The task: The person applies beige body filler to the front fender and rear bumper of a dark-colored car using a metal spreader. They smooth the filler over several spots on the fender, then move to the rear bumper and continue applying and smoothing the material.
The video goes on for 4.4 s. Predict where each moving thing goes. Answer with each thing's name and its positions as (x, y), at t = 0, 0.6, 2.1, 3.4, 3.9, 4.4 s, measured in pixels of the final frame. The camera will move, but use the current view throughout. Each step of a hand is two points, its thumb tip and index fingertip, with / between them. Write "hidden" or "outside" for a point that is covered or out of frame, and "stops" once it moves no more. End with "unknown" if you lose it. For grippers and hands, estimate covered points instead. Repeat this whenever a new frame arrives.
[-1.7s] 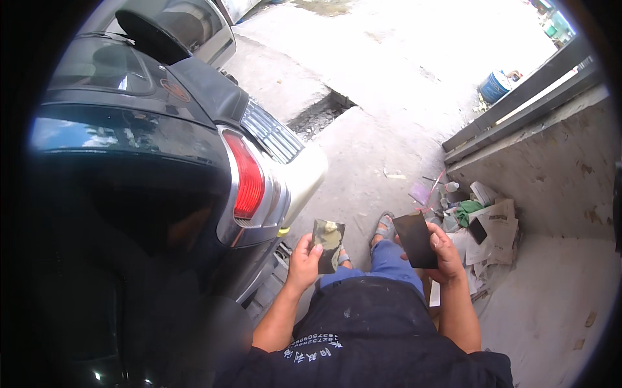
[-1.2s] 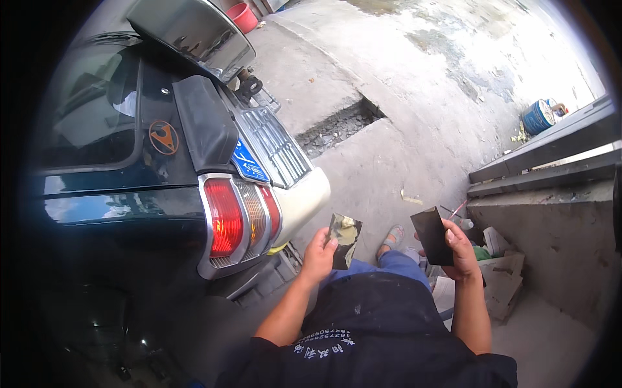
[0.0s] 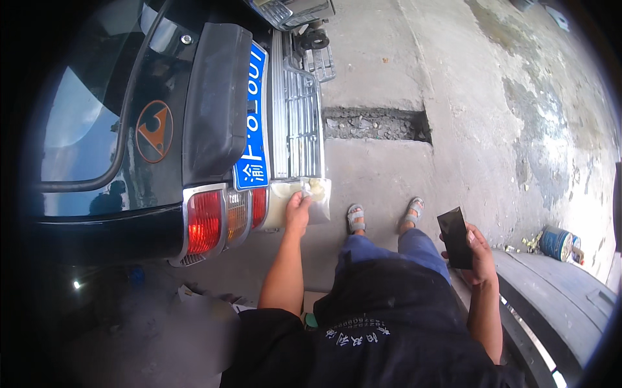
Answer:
metal plate with beige filler: (315, 200) (325, 260) (345, 288) (315, 315) (279, 314) (249, 295)
flat metal spreader: (455, 239) (459, 193) (453, 204) (353, 290) (315, 272) (292, 273)
left hand: (309, 197)/(310, 192) (318, 260)/(317, 256) (338, 289)/(335, 287) (319, 322)/(312, 317) (275, 320)/(270, 313) (246, 300)/(243, 293)
right hand: (471, 232)/(458, 222) (471, 180)/(453, 178) (466, 191)/(443, 192) (351, 288)/(344, 277) (308, 266)/(308, 259) (292, 270)/(287, 262)

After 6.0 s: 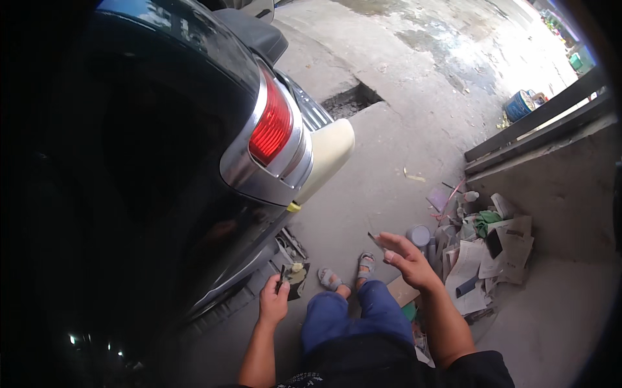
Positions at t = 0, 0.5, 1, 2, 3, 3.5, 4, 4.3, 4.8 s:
metal plate with beige filler: (295, 278) (280, 249) (282, 240) (281, 241) (280, 241) (279, 241) (279, 241) (276, 240) (285, 246)
flat metal spreader: (381, 245) (346, 203) (318, 194) (312, 196) (312, 197) (320, 197) (317, 192) (324, 195) (321, 234)
left hand: (287, 283)/(287, 278) (273, 256)/(272, 248) (275, 249)/(272, 241) (275, 249)/(270, 239) (275, 249)/(270, 239) (275, 249)/(268, 238) (274, 249)/(268, 239) (273, 248)/(267, 240) (280, 253)/(270, 245)
right hand: (387, 255)/(381, 235) (354, 219)/(344, 203) (322, 205)/(310, 196) (313, 207)/(298, 194) (312, 208)/(299, 194) (320, 206)/(307, 194) (318, 200)/(306, 190) (323, 205)/(312, 194) (328, 246)/(316, 238)

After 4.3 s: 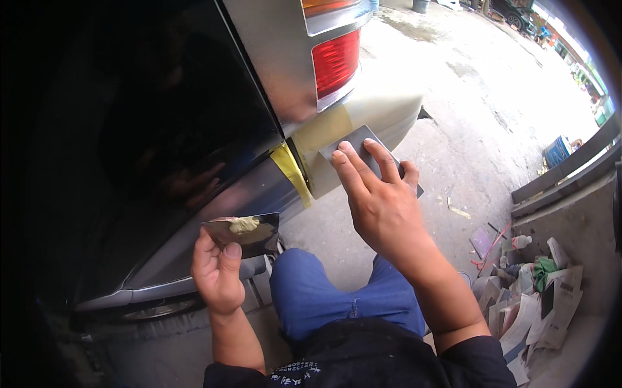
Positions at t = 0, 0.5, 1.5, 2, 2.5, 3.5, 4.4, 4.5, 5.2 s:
metal plate with beige filler: (245, 234) (256, 248) (208, 250) (205, 246) stops
flat metal spreader: (368, 164) (344, 244) (343, 155) (359, 140) (351, 177) (351, 152) (356, 167) (371, 162) (391, 128)
left hand: (233, 247)/(225, 225) (242, 262)/(226, 235) (202, 262)/(184, 241) (199, 257)/(182, 235) stops
right hand: (360, 186)/(345, 155) (350, 274)/(331, 248) (330, 183)/(309, 143) (351, 167)/(332, 124) (338, 202)/(321, 166) (346, 183)/(322, 145) (346, 194)/(331, 155) (362, 188)/(346, 148) (385, 147)/(367, 111)

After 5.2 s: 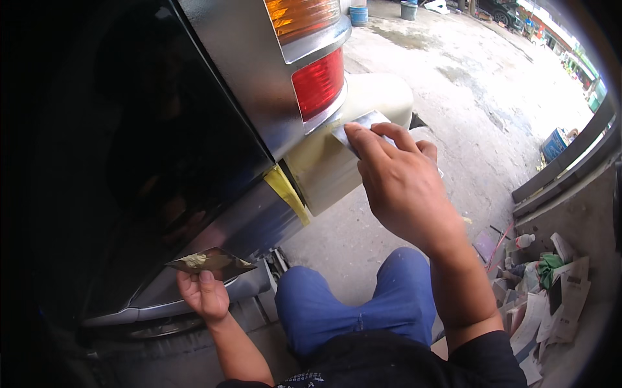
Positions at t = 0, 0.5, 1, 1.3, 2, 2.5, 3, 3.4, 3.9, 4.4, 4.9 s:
metal plate with beige filler: (211, 264) (211, 267) (211, 264) (210, 265) (211, 262) (275, 252) (299, 243) (308, 237) (237, 233) stops
flat metal spreader: (381, 144) (367, 174) (362, 148) (379, 137) (367, 167) (360, 228) (376, 222) (353, 232) (389, 140) (378, 143) (391, 156)
left hand: (205, 275)/(188, 253) (203, 277)/(187, 256) (205, 276)/(190, 256) (206, 277)/(188, 256) (204, 273)/(192, 253) (270, 268)/(261, 251) (294, 260)/(289, 241) (309, 262)/(303, 240) (233, 251)/(219, 229) stops
right hand: (377, 162)/(357, 129) (360, 194)/(343, 163) (354, 169)/(336, 135) (378, 160)/(367, 127) (358, 192)/(347, 156) (363, 259)/(348, 236) (379, 254)/(364, 235) (359, 264)/(339, 241) (386, 162)/(363, 132) (376, 167)/(355, 136) (383, 179)/(365, 146)

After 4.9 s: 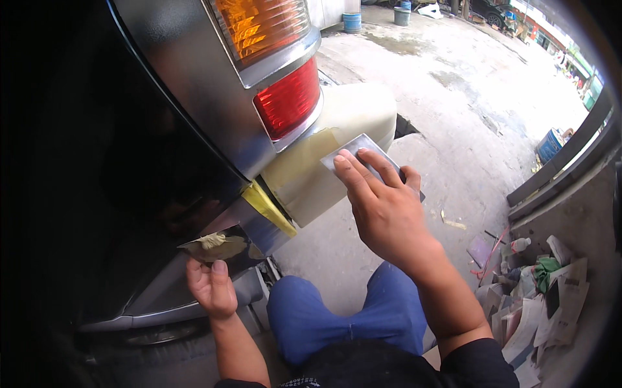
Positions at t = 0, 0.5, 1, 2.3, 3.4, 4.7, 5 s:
metal plate with beige filler: (223, 249) (225, 248) (258, 256) (223, 248) stops
flat metal spreader: (369, 169) (357, 178) (328, 254) (358, 149) (388, 145) (374, 145) (349, 181)
left hand: (218, 266)/(204, 242) (221, 265)/(208, 240) (248, 272)/(232, 240) (219, 259)/(203, 234) stops
right hand: (362, 192)/(342, 160) (347, 200)/(331, 169) (342, 285)/(317, 261) (357, 173)/(345, 135) (386, 159)/(374, 126) (373, 170)/(364, 135) (345, 205)/(336, 171)

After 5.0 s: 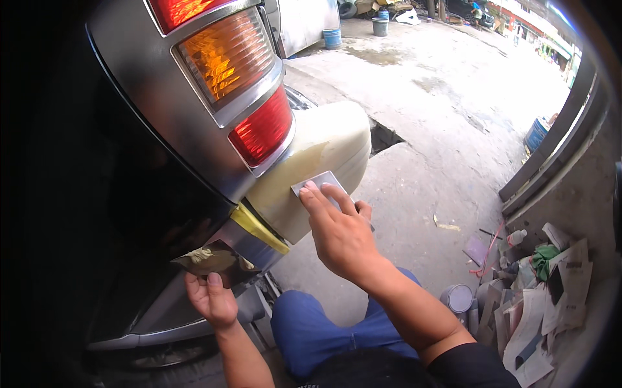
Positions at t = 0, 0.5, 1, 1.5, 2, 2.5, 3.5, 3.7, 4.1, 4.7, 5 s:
metal plate with beige filler: (216, 264) (218, 264) (218, 265) (218, 262) (278, 262) (285, 256) (328, 282) (330, 286) (344, 261) (332, 207) (327, 356)
flat metal spreader: (325, 196) (330, 160) (343, 157) (338, 170) (335, 282) (377, 279) (359, 268) (367, 261) (424, 196) (502, 159) (411, 129)
left hand: (211, 278)/(197, 257) (215, 278)/(201, 257) (214, 277)/(202, 258) (215, 276)/(202, 257) (267, 275)/(259, 251) (283, 272)/(268, 250) (320, 281)/(327, 259) (321, 287)/(327, 263) (329, 270)/(324, 232) (306, 282)/(285, 205) (312, 368)/(308, 339)
right hand: (323, 218)/(311, 188) (333, 175)/(323, 149) (341, 176)/(333, 149) (335, 195)/(327, 166) (343, 298)/(323, 271) (388, 277)/(389, 233) (392, 280)/(365, 249) (394, 279)/(359, 245) (432, 257)/(417, 183) (524, 216)/(490, 137) (432, 152)/(403, 121)

